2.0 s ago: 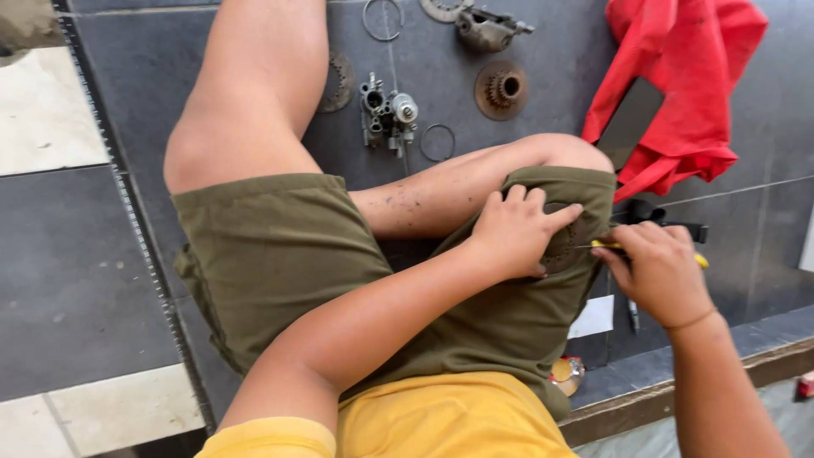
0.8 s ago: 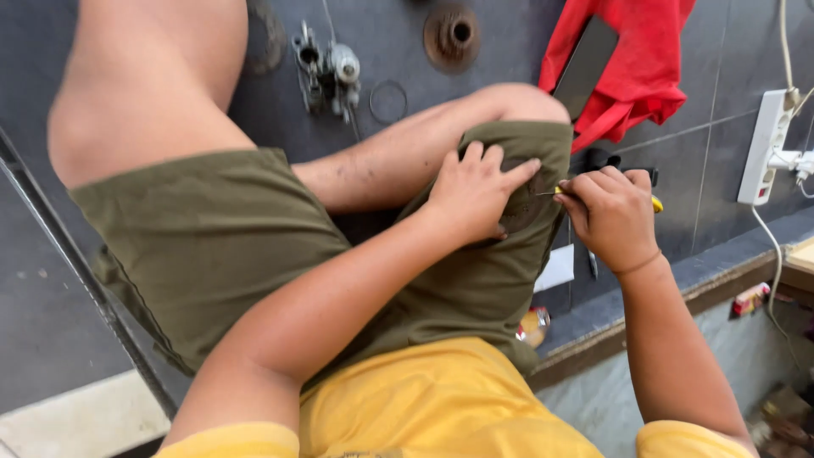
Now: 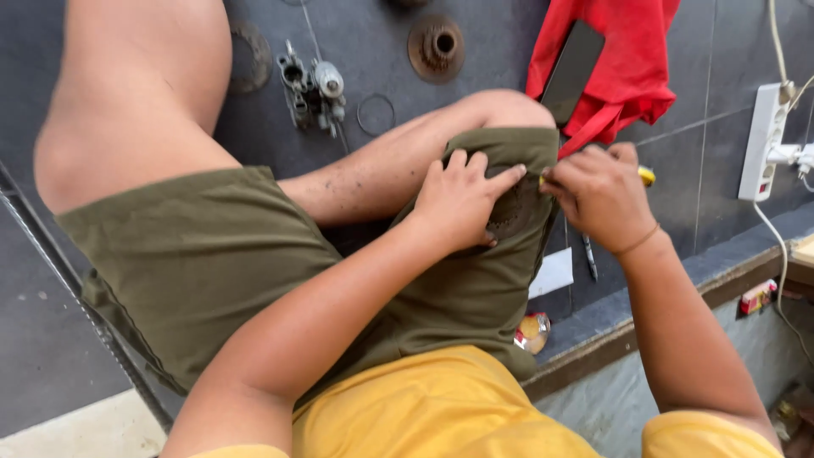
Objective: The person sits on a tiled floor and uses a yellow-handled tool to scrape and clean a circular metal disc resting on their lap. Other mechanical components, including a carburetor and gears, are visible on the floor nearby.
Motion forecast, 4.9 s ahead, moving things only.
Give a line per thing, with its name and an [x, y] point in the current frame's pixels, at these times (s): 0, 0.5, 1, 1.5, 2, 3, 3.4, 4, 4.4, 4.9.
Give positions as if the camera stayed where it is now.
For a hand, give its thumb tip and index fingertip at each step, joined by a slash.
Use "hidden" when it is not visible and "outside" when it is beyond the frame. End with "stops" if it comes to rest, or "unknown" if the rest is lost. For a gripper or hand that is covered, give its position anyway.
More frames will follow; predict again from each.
yellow-handled utility knife: [590, 178] [588, 188] [587, 188] [573, 218] [584, 218] [574, 221] [588, 213] [580, 218] [585, 219] [592, 194]
left hand: [487, 242]/[517, 165] [489, 242]/[520, 166] [485, 240]/[513, 169] [488, 236]/[515, 163] [488, 249]/[519, 170] [476, 241]/[516, 169] [476, 238]/[505, 159] [493, 186]/[510, 182] [497, 211]/[481, 171] [492, 242]/[516, 172]
right hand: [545, 183]/[556, 178] [539, 196]/[556, 195] [540, 191]/[555, 191] [531, 216]/[543, 216] [552, 216]/[560, 205] [515, 247]/[545, 173] [566, 207]/[571, 165] [573, 219]/[569, 189] [580, 214]/[569, 186] [549, 196]/[548, 185]

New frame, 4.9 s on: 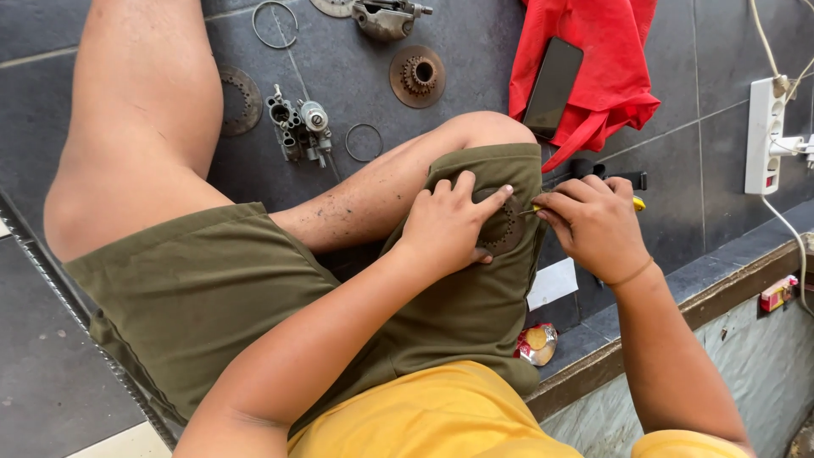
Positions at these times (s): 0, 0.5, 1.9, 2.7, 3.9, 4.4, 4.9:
yellow-handled utility knife: [582, 206] [578, 216] [571, 227] [568, 240] [561, 249] stops
right hand: [540, 211]/[538, 199] [535, 214]/[537, 209] [532, 217]/[534, 209] [531, 230]/[531, 221] [527, 234]/[541, 230] [521, 242]/[533, 241] [523, 234]/[536, 234]

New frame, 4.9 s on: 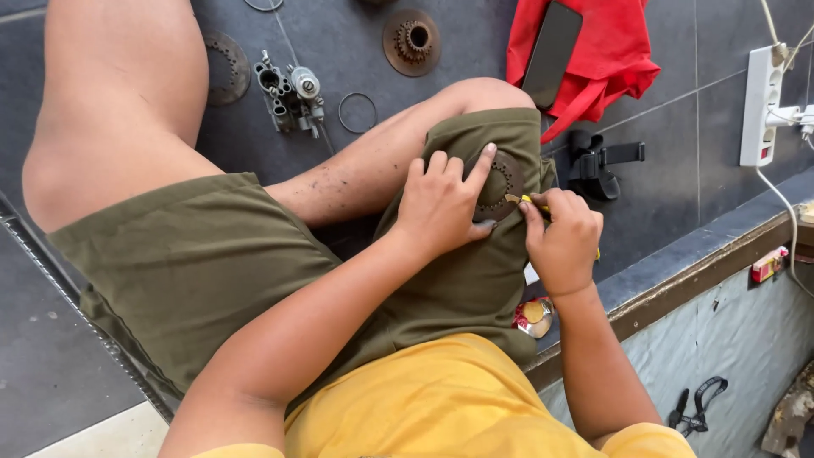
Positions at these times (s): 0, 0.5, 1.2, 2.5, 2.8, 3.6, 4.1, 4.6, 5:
yellow-handled utility knife: [555, 220] [552, 227] [564, 212] [545, 229] [549, 227] [574, 199] [566, 215] [570, 217] [562, 224]
left hand: [486, 221]/[489, 147] [487, 222]/[491, 146] [487, 224]/[492, 147] [474, 220]/[486, 139] [467, 202]/[461, 150] [497, 229]/[511, 159] [486, 221]/[510, 148] [485, 226]/[503, 152] [488, 219]/[508, 143]
right hand: [520, 205]/[533, 204] [518, 214]/[531, 213] [533, 197]/[545, 194] [508, 218]/[520, 214] [518, 217]/[527, 215] [542, 190]/[548, 181] [528, 207]/[535, 202] [532, 204]/[541, 196] [525, 211]/[532, 206]

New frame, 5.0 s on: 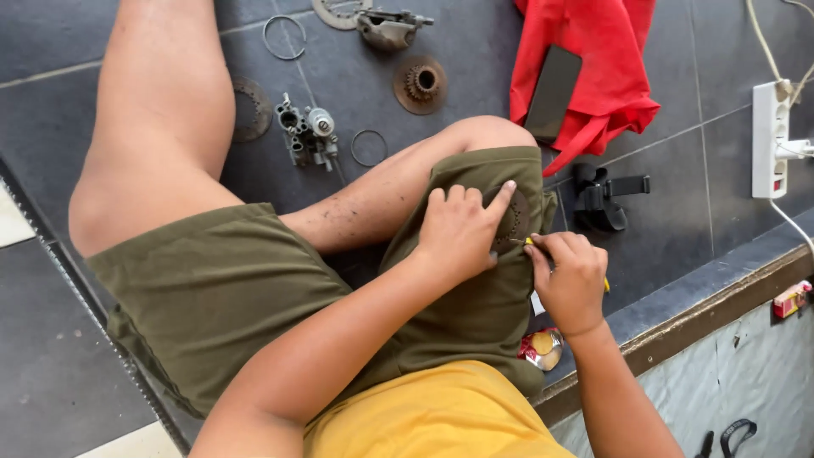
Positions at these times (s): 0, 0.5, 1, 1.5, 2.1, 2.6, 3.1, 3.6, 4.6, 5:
yellow-handled utility knife: [561, 260] [563, 263] [562, 252] [555, 256] [559, 258] [561, 256] [564, 261] [574, 232] [563, 250] [566, 246]
right hand: [525, 247]/[532, 242] [531, 251]/[539, 246] [533, 240]/[543, 237] [522, 249]/[535, 242] [527, 250]/[537, 245] [528, 244]/[537, 240] [532, 244]/[540, 242] [538, 224]/[543, 218] [529, 242]/[530, 237] [533, 233]/[538, 231]

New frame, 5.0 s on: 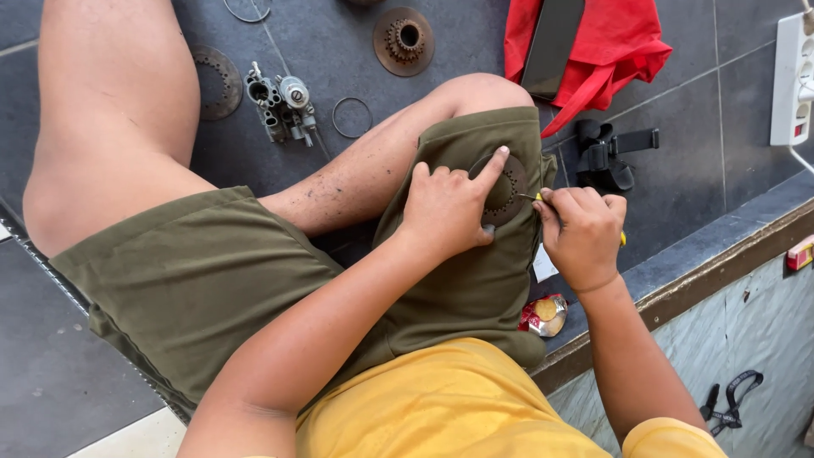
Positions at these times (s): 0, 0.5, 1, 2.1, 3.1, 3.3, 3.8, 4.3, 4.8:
yellow-handled utility knife: [572, 212] [575, 213] [562, 231] [566, 230] [564, 235] [573, 222] [569, 227] [577, 214] [576, 210]
right hand: [536, 199]/[542, 197] [537, 200]/[542, 194] [525, 217]/[531, 214] [528, 214]/[537, 210] [526, 218]/[536, 214] [538, 205]/[547, 201] [534, 208]/[538, 203] [543, 195]/[548, 190] [539, 195]/[545, 190]

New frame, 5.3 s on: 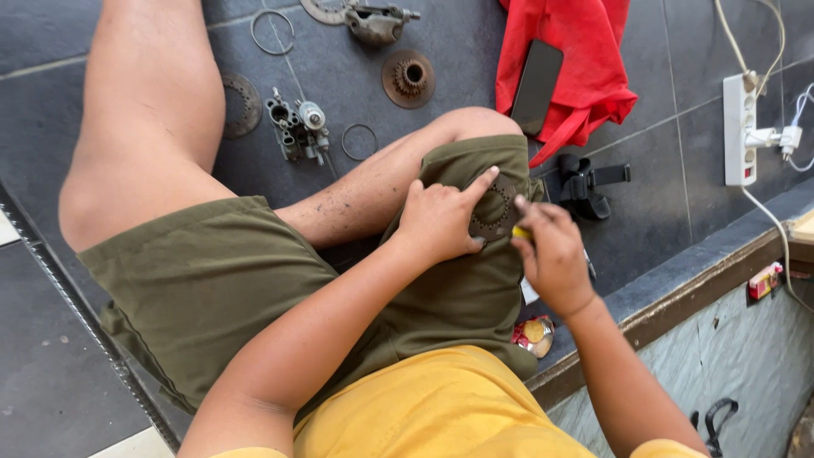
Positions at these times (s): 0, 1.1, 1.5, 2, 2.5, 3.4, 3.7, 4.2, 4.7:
yellow-handled utility knife: [549, 249] [554, 256] [565, 215] [565, 207] [555, 230] [556, 223] [527, 240] [531, 249] [548, 226]
left hand: [478, 240]/[487, 167] [471, 193]/[482, 167] [489, 238]/[489, 159] [495, 240]/[489, 161] [484, 234]/[496, 167] [477, 234]/[499, 163] [474, 230]/[492, 150] [471, 208]/[469, 161] [484, 248]/[488, 160]
right hand: [513, 234]/[523, 225] [532, 243]/[536, 234] [538, 205]/[536, 196] [533, 201]/[531, 191] [520, 224]/[523, 216] [525, 215]/[531, 205] [503, 237]/[505, 227] [504, 241]/[509, 230] [524, 222]/[527, 214]

